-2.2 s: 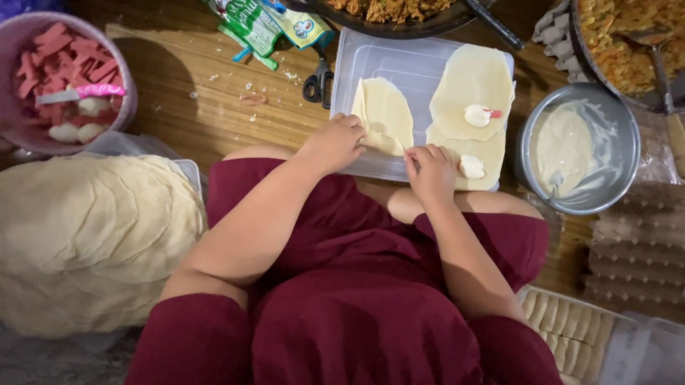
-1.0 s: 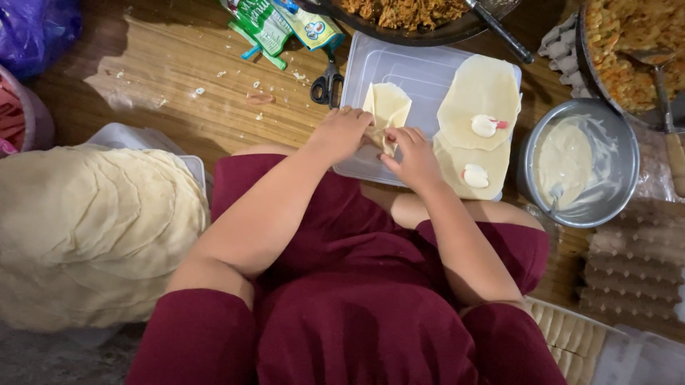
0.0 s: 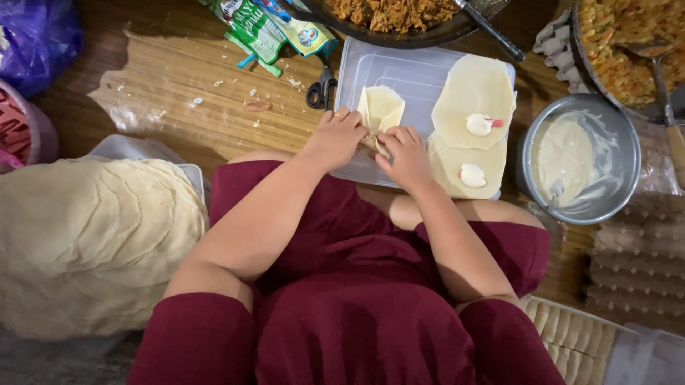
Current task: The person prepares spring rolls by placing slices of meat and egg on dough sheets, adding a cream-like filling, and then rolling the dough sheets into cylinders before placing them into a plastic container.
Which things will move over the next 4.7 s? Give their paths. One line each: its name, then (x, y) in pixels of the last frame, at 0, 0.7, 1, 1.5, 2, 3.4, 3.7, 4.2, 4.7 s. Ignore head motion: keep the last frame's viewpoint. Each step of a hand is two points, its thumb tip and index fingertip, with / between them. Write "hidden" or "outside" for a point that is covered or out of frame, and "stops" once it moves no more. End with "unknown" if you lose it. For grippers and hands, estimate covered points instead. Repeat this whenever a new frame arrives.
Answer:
pale dough sheet with filling (spring roll): (380, 120) (384, 112) (388, 104) (387, 101) (397, 82) (405, 98) (447, 130) (613, 233) outside
left hand: (361, 146)/(359, 139) (364, 138)/(363, 118) (365, 103)/(368, 97) (367, 113)/(370, 99) (378, 89)/(383, 80) (346, 58)/(416, 73) (368, 71)/(449, 106) (424, 156)/(422, 152) (332, 84)/(329, 92)
right hand: (376, 158)/(380, 139) (385, 143)/(386, 131) (398, 116)/(398, 110) (397, 124)/(394, 102) (404, 100)/(404, 84) (390, 154)/(429, 80) (429, 154)/(432, 131) (543, 196)/(538, 188) outside

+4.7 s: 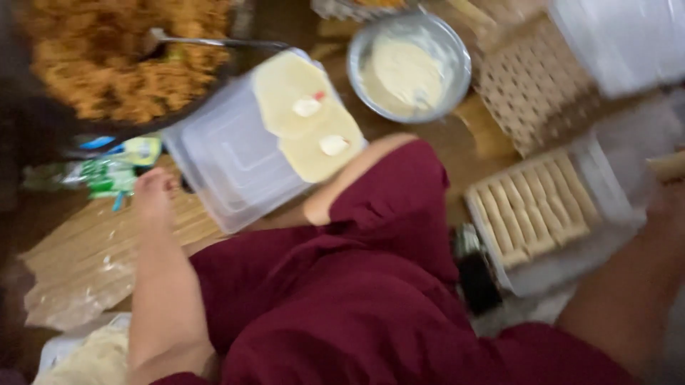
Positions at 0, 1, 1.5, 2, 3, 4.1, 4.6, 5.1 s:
pale dough sheet with filling (spring roll): (669, 167) (519, 273) (508, 282) (508, 282) hidden hidden hidden hidden
pale dough sheet with egg and sausage (spring roll): (292, 94) (292, 94) (292, 94) (292, 94) (292, 94) (264, 119) stops
translucent plastic container with flat lid: (264, 139) (264, 139) (264, 139) (256, 145) (237, 155) (220, 162) stops
left hand: (164, 175)/(165, 182) (168, 170)/(167, 171) (170, 173)/(162, 186) (195, 176)/(191, 184) (161, 185)/(169, 188) (263, 168)/(258, 166) (244, 139)/(237, 133) (234, 143)/(229, 138)
right hand: (684, 164)/outside (512, 270)/(523, 271) (527, 231)/(535, 237) (322, 122)/(347, 107) (291, 130)/(309, 152) (286, 157)/(286, 151) (269, 125)/(270, 123) (258, 145)/(252, 133)

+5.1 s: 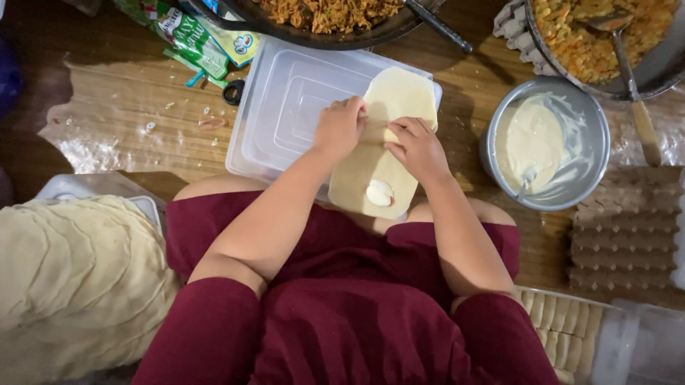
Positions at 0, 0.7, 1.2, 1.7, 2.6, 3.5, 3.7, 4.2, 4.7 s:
pale dough sheet with egg and sausage (spring roll): (398, 107) (399, 115) (412, 116) (405, 112) (406, 110) (407, 111) (407, 109) (405, 105) (407, 91)
left hand: (362, 122)/(361, 114) (353, 135)/(355, 131) (407, 171)/(416, 145) (382, 116)/(380, 107) (402, 163)/(407, 129) (393, 155)/(392, 127) (391, 146)/(394, 132) (392, 122)/(385, 113) (390, 99)/(385, 88)
right hand: (387, 143)/(390, 128) (442, 146)/(442, 133) (431, 157)/(431, 152) (418, 144)/(417, 145) (418, 150)/(419, 131) (412, 154)/(415, 136) (413, 149)/(415, 136) (417, 128)/(424, 124) (424, 109)/(421, 100)

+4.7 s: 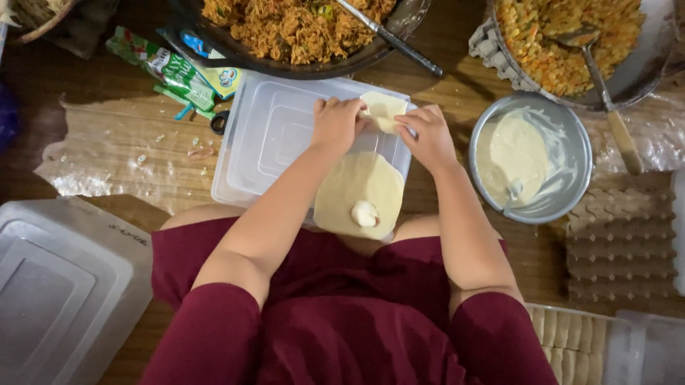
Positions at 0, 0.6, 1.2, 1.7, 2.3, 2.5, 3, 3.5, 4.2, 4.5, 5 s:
pale dough sheet with egg and sausage (spring roll): (383, 114) (387, 108) (386, 135) (397, 126) (400, 134) (407, 177) (402, 233) (392, 252) (506, 325) (650, 384) outside
left hand: (368, 123)/(363, 113) (373, 119)/(376, 106) (372, 143)/(372, 134) (375, 127)/(380, 121) (382, 140)/(387, 117) (388, 138)/(422, 145) (353, 179)/(416, 166) (325, 201)/(419, 215) (455, 294)/(482, 344) (400, 247)/(425, 252) (322, 167)/(336, 173)
right hand: (401, 131)/(396, 122) (400, 122)/(392, 106) (399, 148)/(394, 137) (407, 131)/(399, 121) (405, 138)/(410, 120) (406, 159)/(415, 139) (396, 303)/(415, 207) (371, 309)/(408, 215) (530, 345)/(511, 306) (618, 367)/(624, 353) outside

